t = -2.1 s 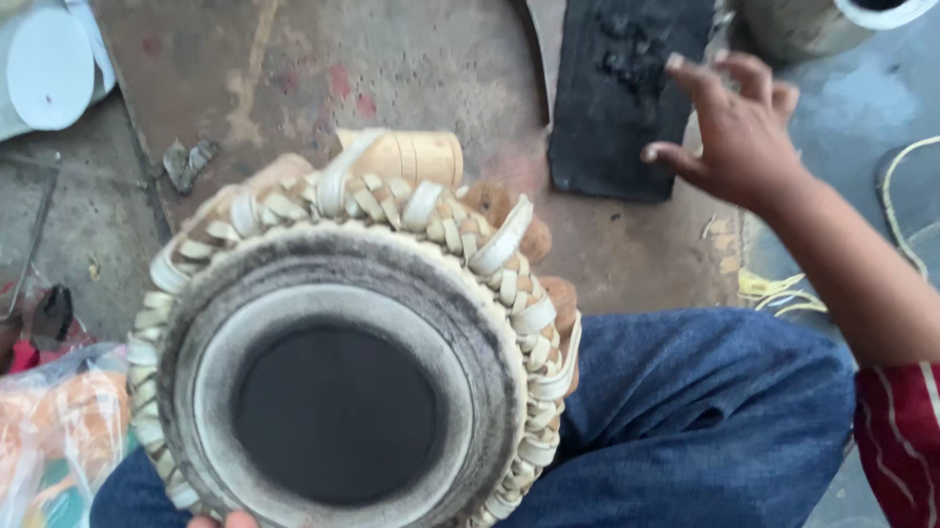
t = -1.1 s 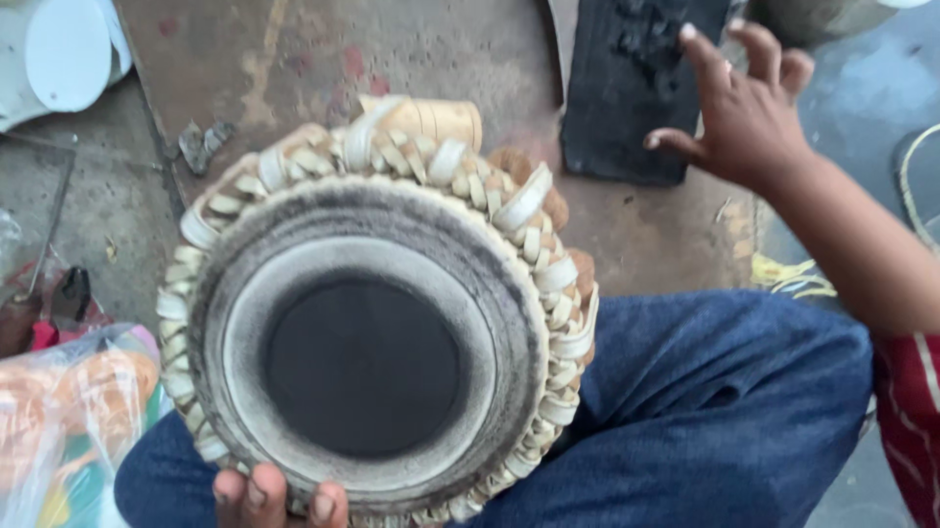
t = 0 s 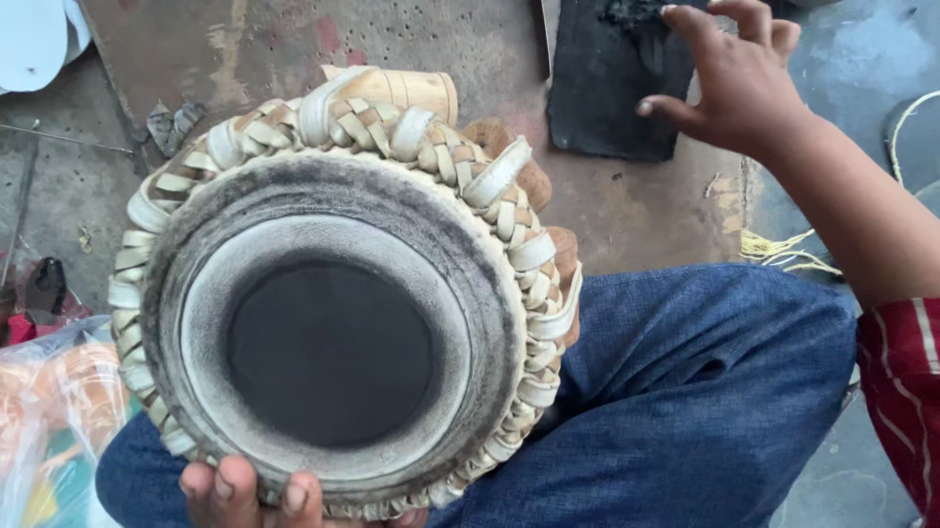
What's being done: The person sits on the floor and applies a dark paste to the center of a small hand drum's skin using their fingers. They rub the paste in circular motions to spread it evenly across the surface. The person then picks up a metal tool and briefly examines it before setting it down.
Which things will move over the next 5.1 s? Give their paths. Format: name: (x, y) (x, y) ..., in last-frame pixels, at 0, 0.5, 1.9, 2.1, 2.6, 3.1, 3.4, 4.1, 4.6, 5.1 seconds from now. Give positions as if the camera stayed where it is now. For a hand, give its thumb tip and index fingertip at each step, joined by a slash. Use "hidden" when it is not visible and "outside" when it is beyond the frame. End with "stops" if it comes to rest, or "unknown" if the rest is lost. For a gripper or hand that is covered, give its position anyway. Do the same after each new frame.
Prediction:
small tabla hand drum with braided rim: (338, 323) (345, 327) hidden (356, 311) (383, 305) (387, 307) (396, 303) (450, 310) stops
right hand: (650, 124)/(672, 32) (643, 130)/(660, 31) (697, 75)/(684, 38) (713, 72)/(693, 16) (700, 77)/(668, 21) (724, 93)/(685, 55) (717, 100)/(699, 47) outside/(522, 381) outside/(518, 380) outside/(498, 364)

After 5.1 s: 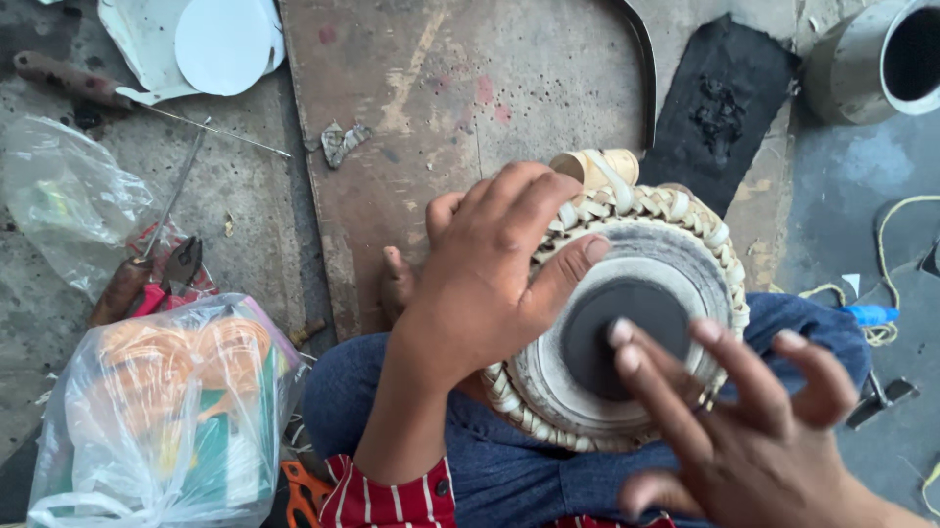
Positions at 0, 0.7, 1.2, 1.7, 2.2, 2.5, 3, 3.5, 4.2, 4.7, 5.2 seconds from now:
left hand: (601, 247)/(573, 185) (593, 241)/(571, 185) (590, 237)/(571, 183) (589, 235)/(573, 179) (603, 246)/(584, 176) (594, 250)/(575, 181) (590, 254)/(574, 184) (584, 253)/(570, 184) (574, 245)/(564, 184) (580, 245)/(568, 182) (583, 250)/(572, 186)
right hand: (637, 503)/(650, 357) (627, 498)/(636, 362) (638, 518)/(655, 346) (662, 508)/(656, 344) (647, 494)/(651, 350) (631, 499)/(644, 355) (624, 485)/(644, 362) (631, 452)/(641, 354) (638, 403)/(643, 353) (629, 438)/(643, 339) (618, 485)/(650, 344)

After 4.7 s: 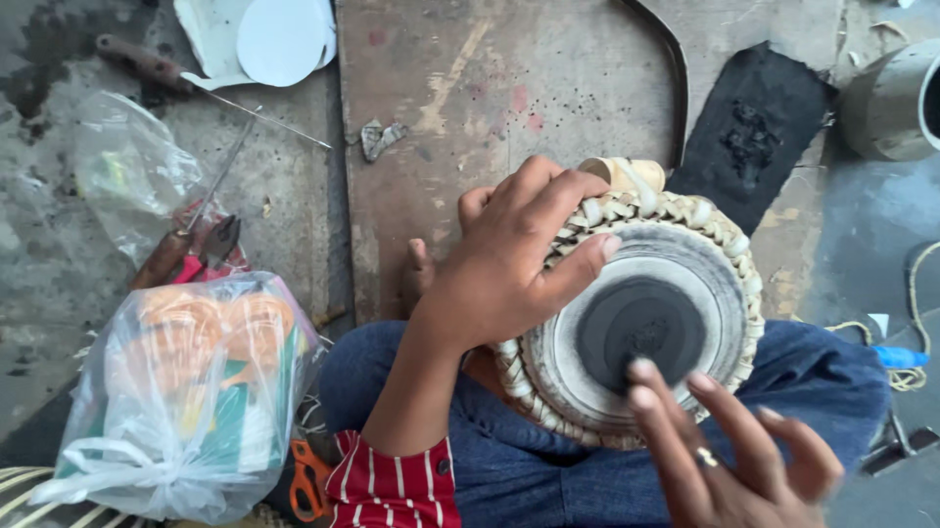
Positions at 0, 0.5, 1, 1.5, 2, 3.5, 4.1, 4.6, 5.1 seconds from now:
right hand: (635, 445)/(658, 352) (620, 489)/(664, 354) outside/(656, 373) (611, 516)/(648, 365) (619, 462)/(669, 351) (609, 463)/(628, 373) (597, 478)/(643, 356) (617, 475)/(637, 362) (625, 437)/(629, 361)

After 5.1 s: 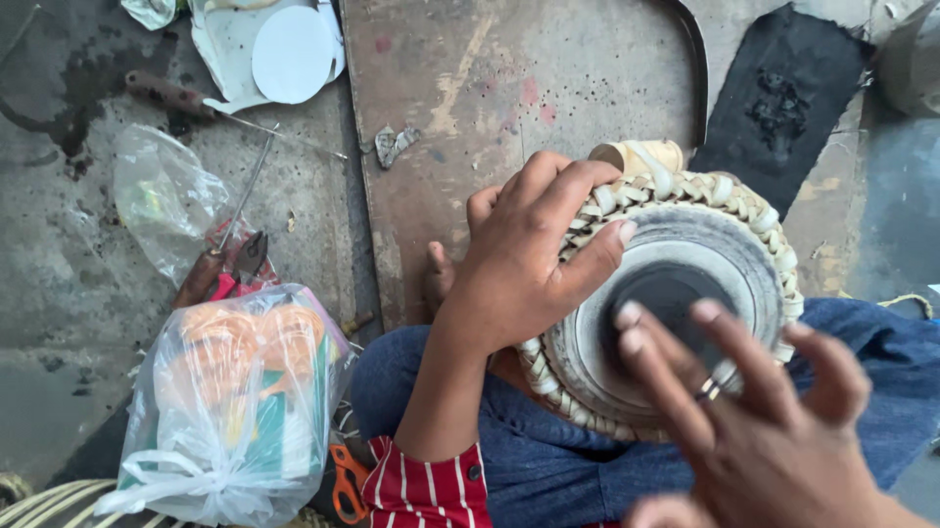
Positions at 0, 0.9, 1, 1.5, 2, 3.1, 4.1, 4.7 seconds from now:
small tabla hand drum with braided rim: (660, 307) (660, 309) (662, 307) (661, 307) (660, 309) (658, 309) (643, 308) (641, 307)
right hand: (662, 425)/(660, 346) (652, 465)/(690, 344) (662, 458)/(671, 360) (661, 449)/(663, 359) (660, 440)/(658, 361) (644, 458)/(692, 335) (688, 471)/(679, 366) (671, 420)/(665, 352)

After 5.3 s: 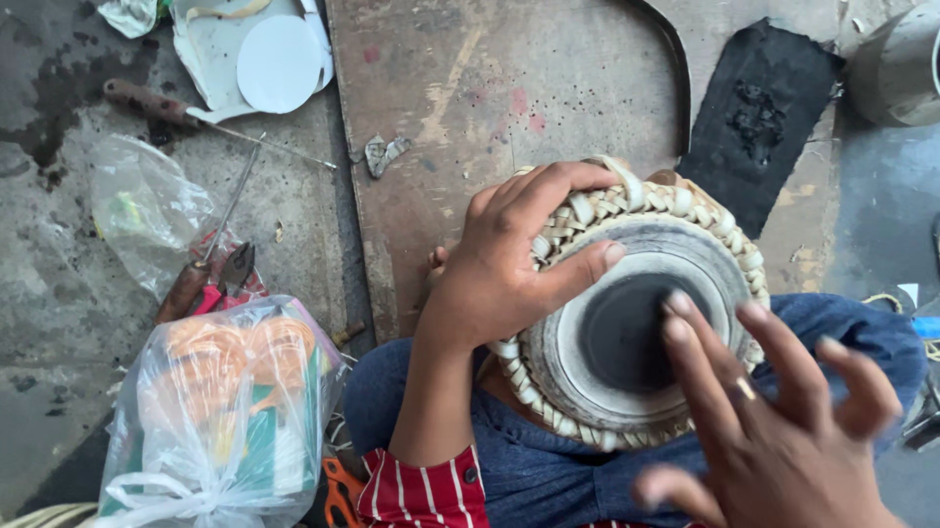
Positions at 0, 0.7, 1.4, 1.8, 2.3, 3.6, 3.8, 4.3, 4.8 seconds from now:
left hand: (620, 247)/(611, 183) (612, 222)/(610, 179) (614, 225)/(610, 181) (611, 223)/(604, 182) (616, 226)/(610, 181) stops
right hand: (647, 452)/(676, 344) (620, 478)/(653, 334) (638, 415)/(635, 353) (630, 465)/(644, 346) (643, 457)/(669, 336) (647, 468)/(678, 352) (647, 460)/(637, 371) (659, 460)/(650, 363) (647, 457)/(681, 331)

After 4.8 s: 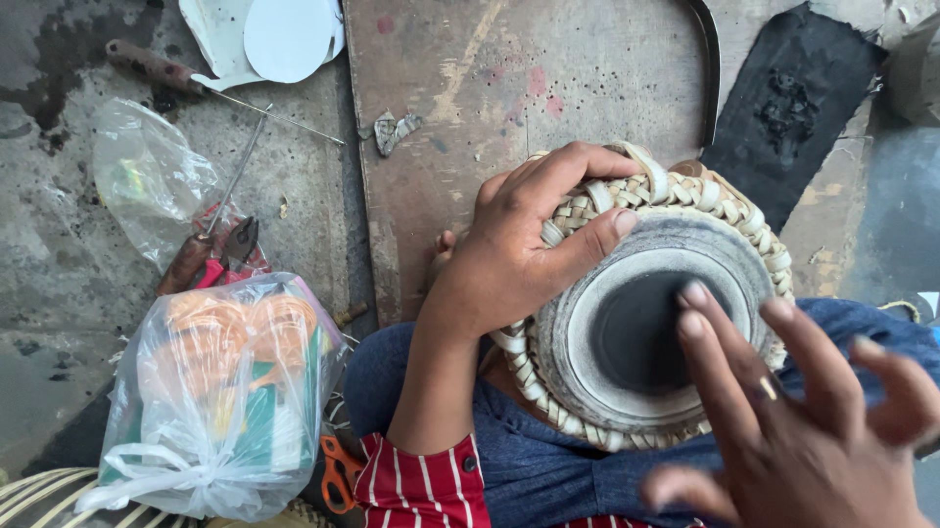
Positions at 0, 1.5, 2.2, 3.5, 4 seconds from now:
left hand: (636, 219)/(634, 169) (618, 232)/(622, 162) (618, 229)/(621, 161) stops
right hand: (650, 455)/(693, 328) (694, 508)/(702, 358) (640, 445)/(683, 329) (645, 432)/(669, 330) (614, 456)/(662, 318)

